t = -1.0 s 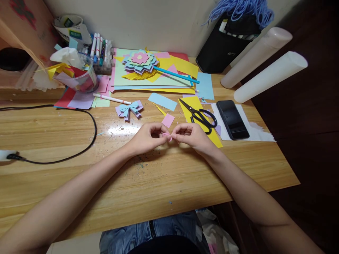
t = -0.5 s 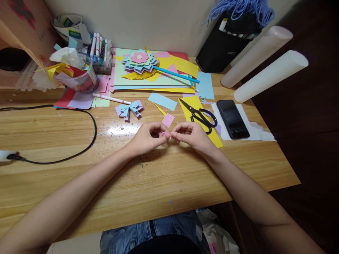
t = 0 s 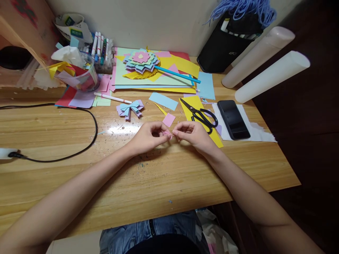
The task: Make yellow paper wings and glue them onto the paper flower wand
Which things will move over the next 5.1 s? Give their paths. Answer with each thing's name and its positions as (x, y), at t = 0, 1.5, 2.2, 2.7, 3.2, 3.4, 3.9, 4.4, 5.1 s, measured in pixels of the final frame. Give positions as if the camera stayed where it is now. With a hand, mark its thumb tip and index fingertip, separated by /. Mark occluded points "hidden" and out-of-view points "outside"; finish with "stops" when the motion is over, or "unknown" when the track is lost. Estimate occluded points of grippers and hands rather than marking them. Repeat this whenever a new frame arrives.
small folded pink paper piece: (168, 134) (171, 131) (169, 139) (169, 141) (169, 141) (169, 141) stops
left hand: (173, 137)/(170, 138) (171, 130)/(170, 133) (168, 136)/(169, 140) (168, 138)/(168, 140) (168, 139)/(169, 141) (170, 139)/(170, 142) (168, 139)/(169, 142) (168, 139)/(168, 142) (164, 141)/(168, 143)
right hand: (172, 133)/(173, 135) (170, 131)/(173, 132) (169, 139)/(169, 140) (169, 140)/(170, 141) stops

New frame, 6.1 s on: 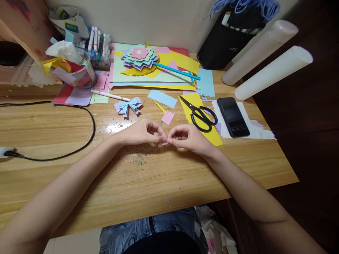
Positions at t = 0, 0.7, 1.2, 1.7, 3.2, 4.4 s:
small folded pink paper piece: (165, 143) (164, 144) (166, 141) (165, 142) (169, 134) (171, 130)
left hand: (164, 142)/(165, 143) (162, 143)/(164, 144) (163, 139)/(165, 141) (162, 140)/(166, 141) (167, 136)/(167, 136) (172, 132)/(166, 134)
right hand: (166, 141)/(167, 143) (166, 142)/(168, 143) (166, 140)/(168, 141) (166, 140)/(167, 142) (167, 136)/(170, 136) (169, 131)/(172, 131)

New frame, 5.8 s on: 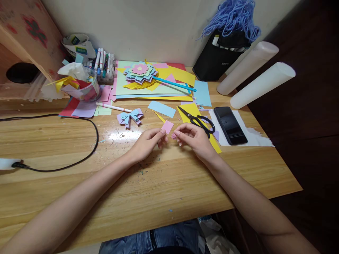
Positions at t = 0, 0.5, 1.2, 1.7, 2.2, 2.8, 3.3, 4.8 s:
left hand: (167, 131)/(168, 143) (170, 134)/(167, 144) (172, 137)/(172, 143) (172, 137)/(170, 141) (171, 138)/(171, 141) (173, 141)/(169, 142) (173, 142)/(168, 146) (170, 140)/(171, 142)
right hand: (173, 133)/(175, 134) (173, 143)/(168, 141) (173, 141)/(171, 140) (169, 139)/(173, 136) (170, 139)/(172, 138) (169, 137)/(172, 139) (175, 136)/(171, 132) (172, 141)/(172, 142)

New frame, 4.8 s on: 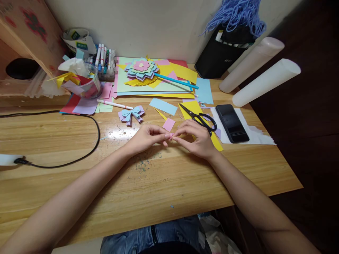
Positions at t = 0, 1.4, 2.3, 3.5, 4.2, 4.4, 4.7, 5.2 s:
left hand: (172, 137)/(173, 139) (173, 136)/(172, 138) (173, 139)/(170, 145) (174, 134)/(170, 138) (174, 135)/(171, 137) (173, 135)/(171, 136) (174, 134)/(172, 133) (169, 131)/(164, 148)
right hand: (174, 138)/(174, 139) (171, 137)/(175, 138) (176, 138)/(172, 131) (172, 137)/(174, 138) (172, 135)/(173, 138) (172, 135)/(174, 137) (175, 134)/(175, 135) (182, 127)/(179, 128)

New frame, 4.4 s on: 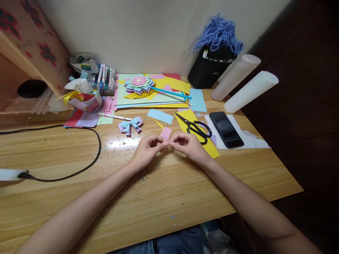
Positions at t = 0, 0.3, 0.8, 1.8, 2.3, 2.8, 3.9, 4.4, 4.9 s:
light green paper strip: (106, 119) (106, 119) (106, 119) (106, 119) (106, 119) (106, 119) (111, 95) (148, 125) (164, 135)
pink paper strip: (107, 106) (107, 106) (107, 106) (107, 106) (107, 106) (108, 108) hidden (164, 123) (167, 121)
left hand: (170, 143)/(168, 145) (170, 142)/(169, 142) (166, 140)/(162, 156) (168, 150)/(171, 134) unknown
right hand: (169, 143)/(171, 145) (172, 142)/(172, 143) (178, 136)/(176, 136) (109, 110)/(112, 112) (92, 82)/(86, 85) (111, 120)/(106, 117) (121, 86)/(125, 94) (168, 128)/(167, 133) (165, 133)/(160, 132)

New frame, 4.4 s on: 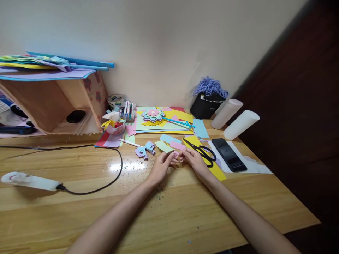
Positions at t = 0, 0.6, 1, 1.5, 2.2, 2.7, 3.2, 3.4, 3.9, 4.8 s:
light green paper strip: (164, 147) (177, 156) (183, 160) (181, 164) (179, 164) (178, 165) (179, 168) (177, 167) (178, 171) (177, 168)
left hand: (176, 153)/(178, 154) (181, 167)/(183, 175) (184, 166)/(182, 176) (179, 156)/(178, 166) (175, 158)/(175, 167) (174, 156)/(175, 165) (178, 157)/(174, 168) (178, 156)/(175, 166) (180, 160)/(181, 167) (180, 160)/(182, 163)
right hand: (181, 150)/(179, 155) (179, 154)/(174, 153) (181, 153)/(179, 154) (180, 156)/(177, 152) (180, 160)/(171, 152) (179, 160)/(171, 154) (179, 157)/(177, 157) (179, 157)/(178, 160) (179, 158)/(179, 161) (181, 158)/(179, 156)

